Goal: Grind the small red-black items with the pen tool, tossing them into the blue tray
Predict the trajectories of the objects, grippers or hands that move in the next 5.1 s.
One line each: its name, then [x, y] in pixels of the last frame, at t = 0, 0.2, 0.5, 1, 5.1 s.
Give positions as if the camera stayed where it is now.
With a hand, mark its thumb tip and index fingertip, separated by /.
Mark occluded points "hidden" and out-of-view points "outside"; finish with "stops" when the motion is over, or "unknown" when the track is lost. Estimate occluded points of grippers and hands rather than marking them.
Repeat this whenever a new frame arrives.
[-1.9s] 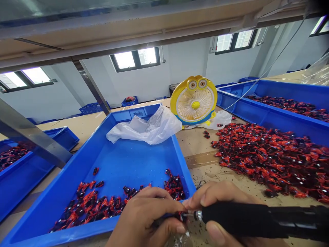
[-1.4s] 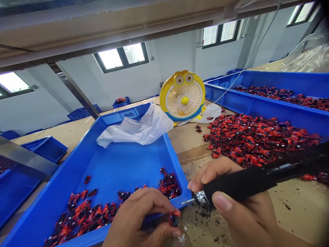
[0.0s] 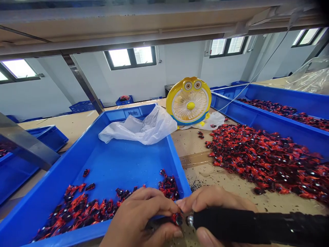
black pen-shaped grinding tool: hidden [256, 226] [264, 203] [268, 192] [234, 198]
small red-black plastic item: [176, 219] [176, 218] [176, 219] [177, 219] [153, 169]
left hand: [183, 224]/[178, 219] [184, 227]/[176, 218] [184, 233]/[178, 218] [181, 232]/[179, 218] [156, 163]/[153, 168]

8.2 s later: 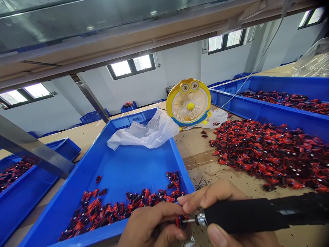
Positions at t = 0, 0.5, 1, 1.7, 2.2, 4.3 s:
black pen-shaped grinding tool: [260, 215] [262, 217] [265, 220] [260, 201] [250, 203] [276, 216]

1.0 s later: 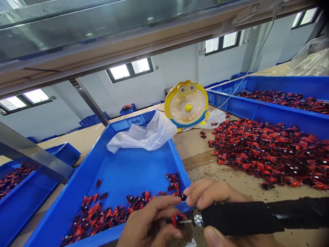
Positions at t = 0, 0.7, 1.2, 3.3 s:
black pen-shaped grinding tool: [260, 218] [255, 200] [247, 202] [269, 213]
right hand: [183, 236]/[189, 205] [204, 216]/[201, 206] [197, 217]/[193, 206] [213, 239]/[214, 198]

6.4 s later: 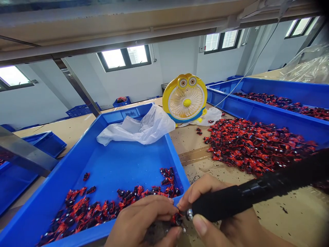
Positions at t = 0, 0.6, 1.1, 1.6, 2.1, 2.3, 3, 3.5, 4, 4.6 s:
black pen-shaped grinding tool: [244, 196] [241, 185] [243, 196] [244, 192] [258, 194] [256, 194] [251, 213] [250, 215] [249, 210] [249, 206]
right hand: [191, 219]/[188, 208] [193, 212]/[186, 205] [192, 221]/[188, 210] [191, 216]/[189, 206] [205, 216]/[204, 199] [200, 216]/[200, 199] [193, 230]/[192, 215] [190, 229]/[192, 213] [190, 227]/[190, 212] [190, 222]/[190, 208]

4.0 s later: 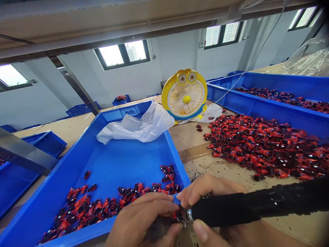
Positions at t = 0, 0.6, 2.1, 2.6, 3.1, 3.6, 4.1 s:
black pen-shaped grinding tool: [249, 207] [249, 202] [259, 169] [261, 186] [255, 193] [254, 194] [255, 198]
left hand: [171, 217]/[177, 212] [168, 215]/[178, 211] [177, 221]/[178, 210] [179, 222]/[178, 212] [184, 221]/[179, 211] [178, 221]/[177, 211] [178, 221]/[175, 209]
right hand: [190, 223]/[189, 208] [189, 218]/[189, 205] [212, 186]/[203, 184] [209, 204]/[203, 192] [196, 213]/[195, 201] [195, 212]/[192, 204] [196, 214]/[198, 207]

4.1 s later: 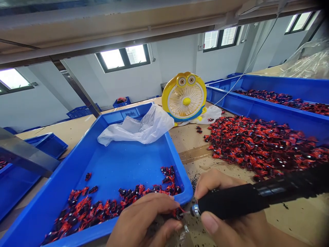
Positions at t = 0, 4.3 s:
black pen-shaped grinding tool: [253, 197] [273, 193]
right hand: [196, 214]/[199, 207] [205, 218]/[206, 200]

